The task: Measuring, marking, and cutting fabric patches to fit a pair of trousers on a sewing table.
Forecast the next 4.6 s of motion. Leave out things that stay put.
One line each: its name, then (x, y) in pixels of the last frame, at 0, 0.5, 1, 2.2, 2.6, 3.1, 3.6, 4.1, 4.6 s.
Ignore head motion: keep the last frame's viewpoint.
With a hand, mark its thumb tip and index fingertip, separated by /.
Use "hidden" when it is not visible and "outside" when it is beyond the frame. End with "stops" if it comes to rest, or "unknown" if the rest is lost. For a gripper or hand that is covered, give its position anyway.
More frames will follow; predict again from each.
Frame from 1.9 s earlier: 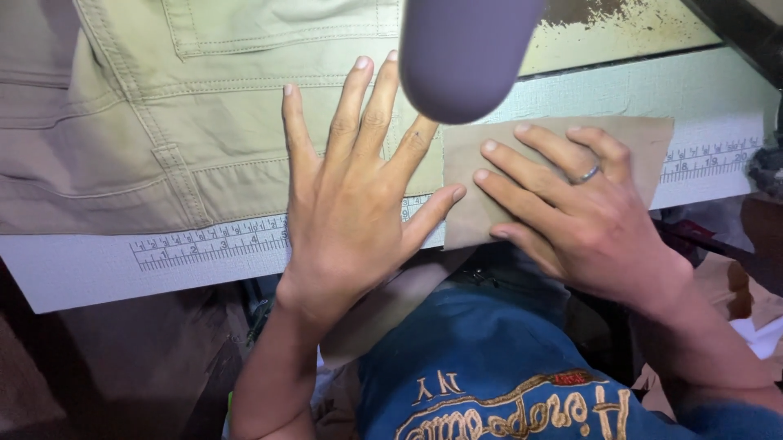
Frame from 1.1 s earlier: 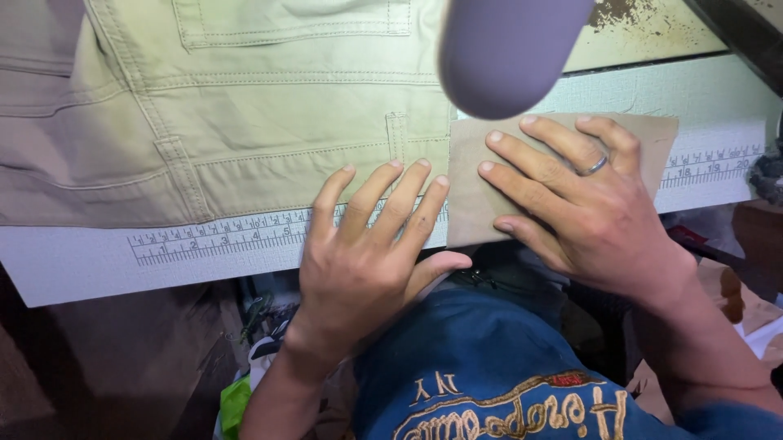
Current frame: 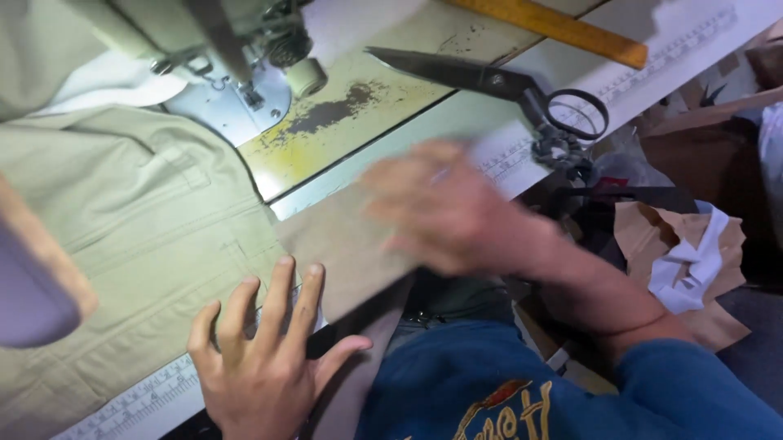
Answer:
yellow pencil: hidden hidden hidden (341, 188) (340, 180) (350, 195) (351, 199) (338, 211) (359, 212)
left hand: (375, 341)/(315, 267) (372, 329)/(315, 262) (367, 333)/(310, 263) (369, 338)/(301, 261) (367, 339)/(297, 264) (361, 338)/(289, 264) (381, 319)/(284, 248) (380, 315)/(283, 249) (383, 342)/(306, 266)

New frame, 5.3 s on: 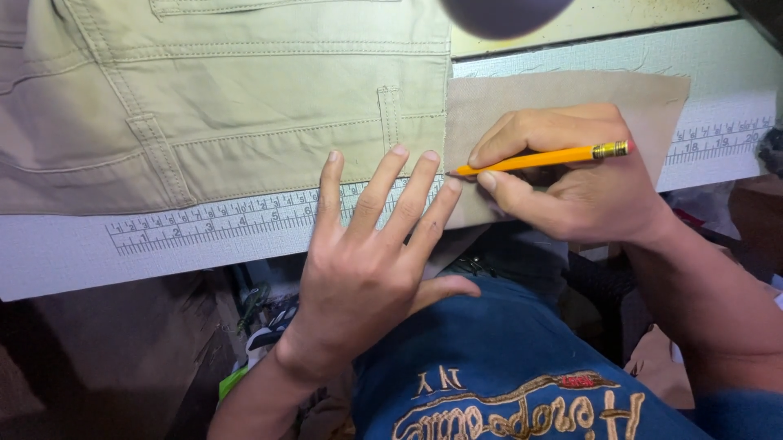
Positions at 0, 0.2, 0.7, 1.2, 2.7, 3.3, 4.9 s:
tan fabric piece: (544, 104) (544, 104) (544, 104) (544, 104) (570, 155) (539, 149) (406, 112)
yellow pencil: (541, 159) (538, 160) (643, 181) (758, 155) (727, 135) (726, 125) hidden
left hand: (488, 289)/(455, 182) (492, 289)/(455, 183) (491, 289)/(454, 188) (477, 195)/(466, 193) (441, 95)/(466, 67) (426, 230)/(400, 253) (546, 223)/(514, 210)
right hand: (483, 167)/(476, 170) (480, 169)/(476, 173) (553, 159)/(542, 162) (713, 118)/(721, 91) (668, 108)/(700, 75) (676, 99)/(685, 89) unknown

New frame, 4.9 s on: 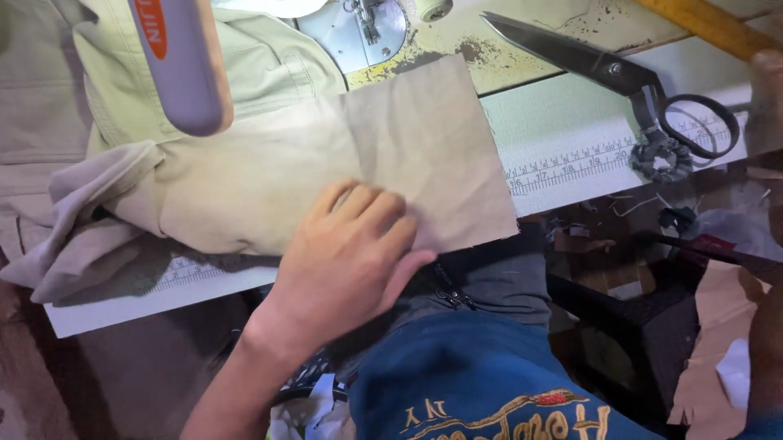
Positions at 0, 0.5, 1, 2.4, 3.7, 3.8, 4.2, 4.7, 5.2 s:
tan fabric piece: (318, 171) (305, 183) (284, 172) (284, 172) (284, 172) (284, 172) (284, 172) (284, 172) (328, 176)
yellow pencil: hidden hidden hidden (531, 282) (471, 91) (470, 92) (480, 147) (465, 200) (450, 252)
yellow wooden ruler: (710, 22) (741, 71) (757, 97) (445, 185) (446, 184) (446, 183) (446, 187) (450, 184) (299, 236)
left hand: (427, 239)/(400, 232) (476, 213)/(456, 121) (467, 214)/(435, 115) (459, 206)/(426, 98) (463, 208)/(424, 95) (464, 208)/(425, 95) (465, 208)/(426, 96) (469, 209)/(429, 98) (323, 313)/(318, 262)

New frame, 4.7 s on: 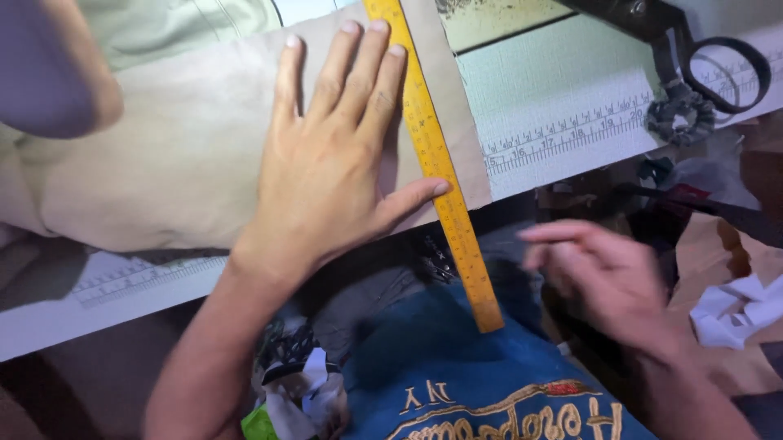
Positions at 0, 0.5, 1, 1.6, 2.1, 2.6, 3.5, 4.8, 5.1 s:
tan fabric piece: (226, 147) (283, 151) (272, 147) stops
yellow pencil: (451, 172) (436, 233) (442, 145) (445, 142) (446, 143) (447, 144) (633, 100) (479, 44) (480, 46)
yellow wooden ruler: (433, 153) (255, 228) (159, 70) (164, 50) (168, 53) (177, 55) (183, 49) stops
left hand: (456, 183)/(403, 44) (294, 316)/(282, 257) (190, 68)/(216, 28) (200, 45)/(203, 9) (207, 49)/(210, 12) (207, 51)/(210, 13) (208, 50)/(210, 21) (206, 54)/(209, 15) (200, 56)/(213, 15)
right hand: (546, 261)/(516, 241) (434, 220)/(419, 219) (381, 187)/(383, 138) (378, 184)/(385, 139) (380, 185)/(385, 137) (380, 186)/(386, 138) (623, 136)/(568, 58) (442, 41)/(418, 22) (442, 42)/(419, 19)

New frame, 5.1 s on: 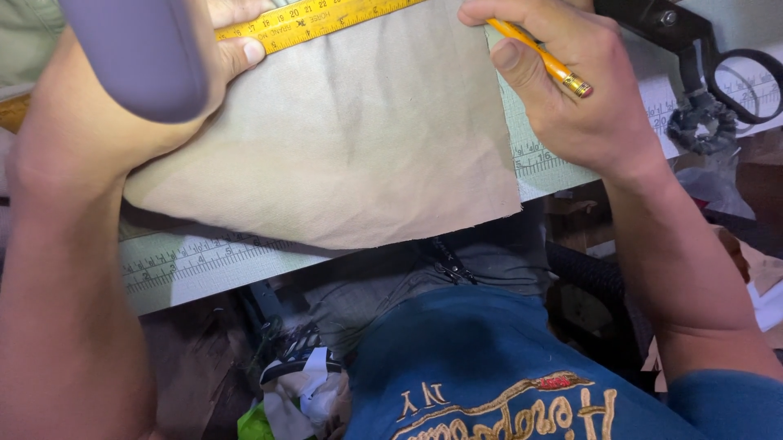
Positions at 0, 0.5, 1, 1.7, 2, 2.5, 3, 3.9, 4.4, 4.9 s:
yellow pencil: (530, 45) (535, 43) (538, 44) (540, 49) (540, 48) (534, 54) (586, 64) (456, 121) (477, 114) (546, 98)
yellow wooden ruler: (228, 37) (228, 37) (230, 37) (227, 39) (227, 38) (238, 37) (243, 34) (267, 40) (259, 33) (329, 210)
left hand: (244, 47)/(255, 8) (247, 46)/(248, 11) (250, 47)/(250, 8) (250, 40)/(251, 16) (249, 44)/(247, 16) (250, 46)/(256, 68) (256, 39)/(272, 37) (245, 48)/(272, 6) (242, 41)/(247, 2) (339, 217)/(344, 180)
right hand: (495, 39)/(467, 17) (501, 33)/(473, 15) (501, 36)/(474, 11) (500, 38)/(473, 16) (502, 34)/(473, 13) (502, 48)/(552, 79) (542, 19)/(590, 60) (433, 134)/(424, 103) (443, 135)/(442, 91) (500, 139)/(512, 70)

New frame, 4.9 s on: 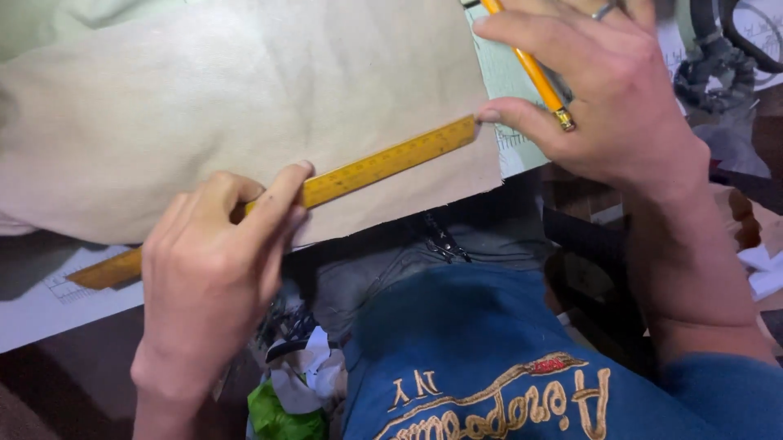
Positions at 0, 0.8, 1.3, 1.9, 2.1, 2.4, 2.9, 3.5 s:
yellow pencil: (526, 59) (538, 76) (530, 197) (508, 179) (505, 181) (625, 255) (483, 289) (473, 261)
yellow wooden ruler: (288, 199) (279, 215) (269, 217) (266, 217) (265, 217) (328, 251) (399, 184) (381, 154)
left hand: (300, 205)/(301, 165) (286, 218)/(296, 182) (289, 219)/(294, 186) (288, 219)/(294, 185) (289, 221)/(294, 186) (304, 280)/(308, 265) (366, 214)/(327, 188) (385, 181)/(341, 59)
right hand: (476, 109)/(486, 26) (481, 105)/(499, 35) (476, 207)/(479, 189) (459, 177)/(461, 178) (457, 180)/(462, 182) (597, 254)/(549, 261) (429, 294)/(471, 300) (422, 256)/(441, 281)

